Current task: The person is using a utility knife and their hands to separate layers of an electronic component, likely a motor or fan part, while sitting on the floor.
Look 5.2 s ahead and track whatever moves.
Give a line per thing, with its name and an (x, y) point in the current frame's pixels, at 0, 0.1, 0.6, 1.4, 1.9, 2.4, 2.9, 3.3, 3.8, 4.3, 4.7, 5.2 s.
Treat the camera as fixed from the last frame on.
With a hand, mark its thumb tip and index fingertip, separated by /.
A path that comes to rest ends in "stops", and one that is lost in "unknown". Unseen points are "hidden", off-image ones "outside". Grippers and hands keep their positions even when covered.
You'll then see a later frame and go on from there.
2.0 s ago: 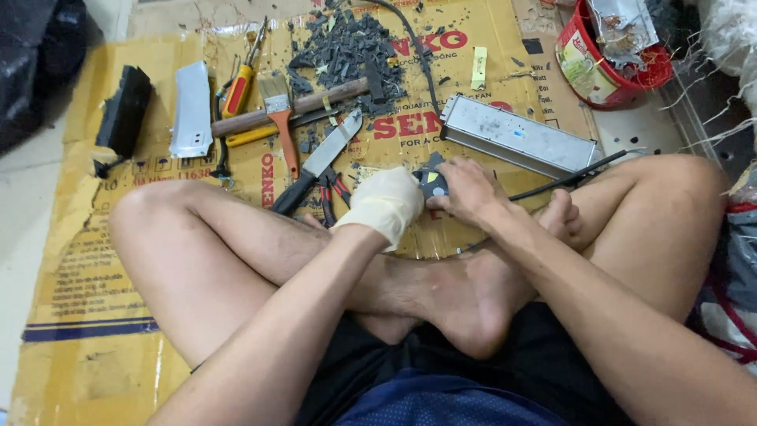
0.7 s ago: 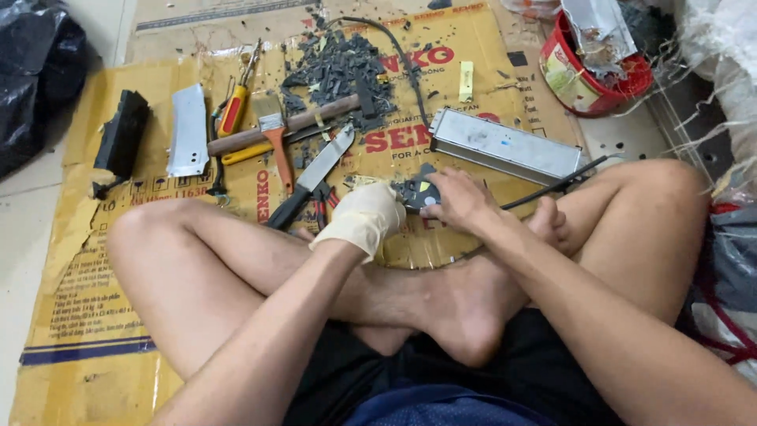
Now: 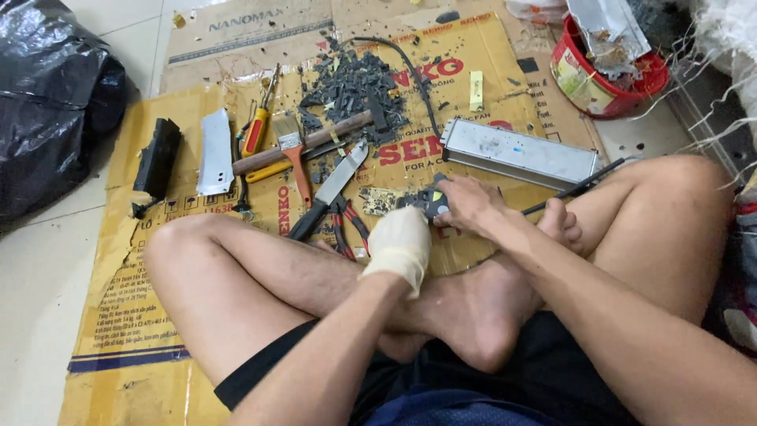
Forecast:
circuit board coated in dark gray compound: (423, 201) (422, 198) (420, 196) (428, 197) (411, 193) (411, 206) (410, 210) (415, 208) (413, 207) (419, 206) (417, 208) (423, 205)
small metal utility knife: hidden hidden (384, 187) hidden hidden (376, 212) (378, 224) (385, 227) (386, 223) (387, 219) hidden hidden
left hand: (417, 221)/(421, 225) (416, 221)/(425, 222) (390, 204)/(394, 208) (411, 211)/(411, 218) (415, 222)/(420, 230) (380, 222)/(379, 223) (374, 235)/(377, 239) (384, 234)/(383, 237) (393, 223)/(393, 224) (380, 230)/(389, 229) (388, 228)/(394, 235) (393, 224)/(399, 235)
right hand: (435, 220)/(442, 194) (437, 219)/(442, 193) (434, 220)/(436, 188) (427, 217)/(433, 187) (435, 216)/(438, 185) (426, 224)/(429, 191) (418, 223)/(422, 190) (414, 222)/(428, 191) (418, 225)/(427, 193) stops

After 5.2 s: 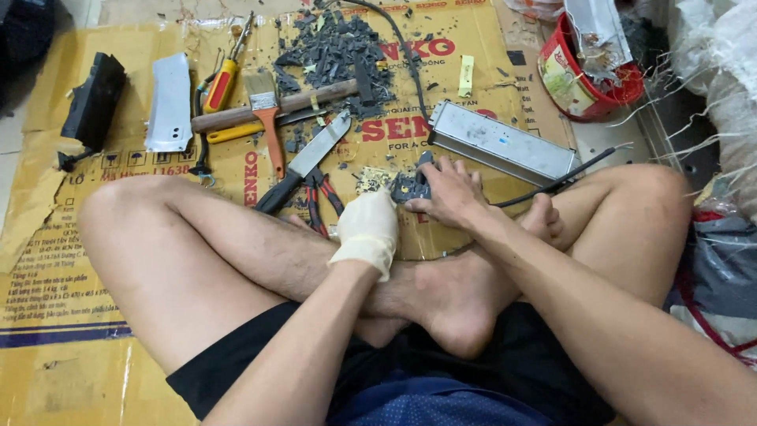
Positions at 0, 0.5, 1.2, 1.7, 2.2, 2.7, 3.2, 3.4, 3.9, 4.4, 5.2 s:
left hand: (381, 204)/(384, 215) (380, 202)/(382, 209) (384, 198)/(385, 203) (384, 204)/(388, 203) (386, 198)/(392, 199) (388, 200)/(391, 205) (392, 198)/(397, 204) (390, 187)/(394, 193) (380, 212)/(384, 216) (382, 219)/(388, 222) (382, 196)/(387, 205)

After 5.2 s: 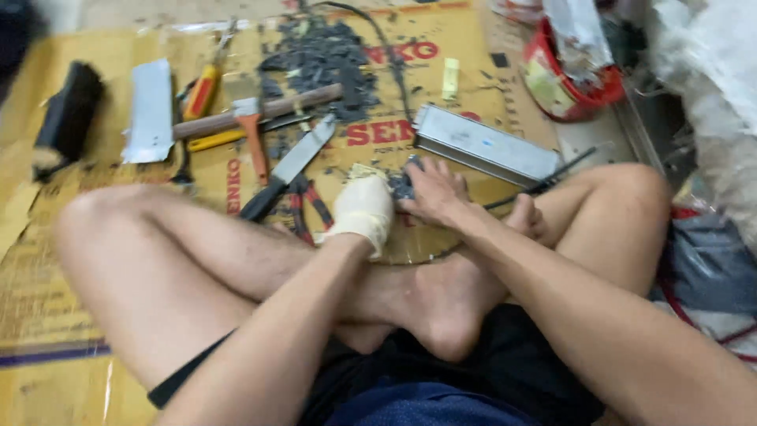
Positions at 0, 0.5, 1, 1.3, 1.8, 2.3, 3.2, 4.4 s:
left hand: (381, 194)/(386, 204) (383, 212)/(390, 209) (380, 194)/(386, 199) (377, 199)/(383, 206) (379, 197)/(380, 208) (375, 201)/(382, 208) (379, 202)/(384, 207) (381, 199)/(389, 200)

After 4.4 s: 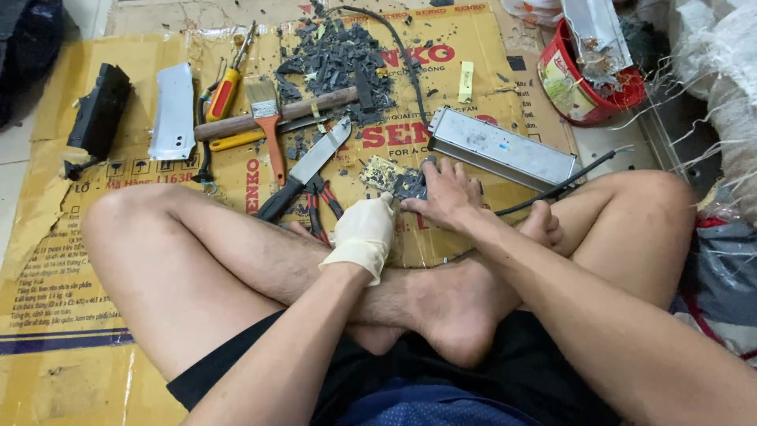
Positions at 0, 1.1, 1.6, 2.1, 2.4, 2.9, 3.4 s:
left hand: (382, 202)/(391, 202) (397, 213)/(399, 209) (393, 211)/(394, 211) (388, 210)/(393, 212) (388, 206)/(391, 208) (387, 202)/(389, 212) (389, 217)/(397, 209)
right hand: (405, 201)/(424, 177) (407, 206)/(423, 180) (404, 207)/(420, 179) (409, 206)/(422, 178) (409, 207)/(422, 177) (409, 208)/(420, 179) (435, 214)/(443, 181)

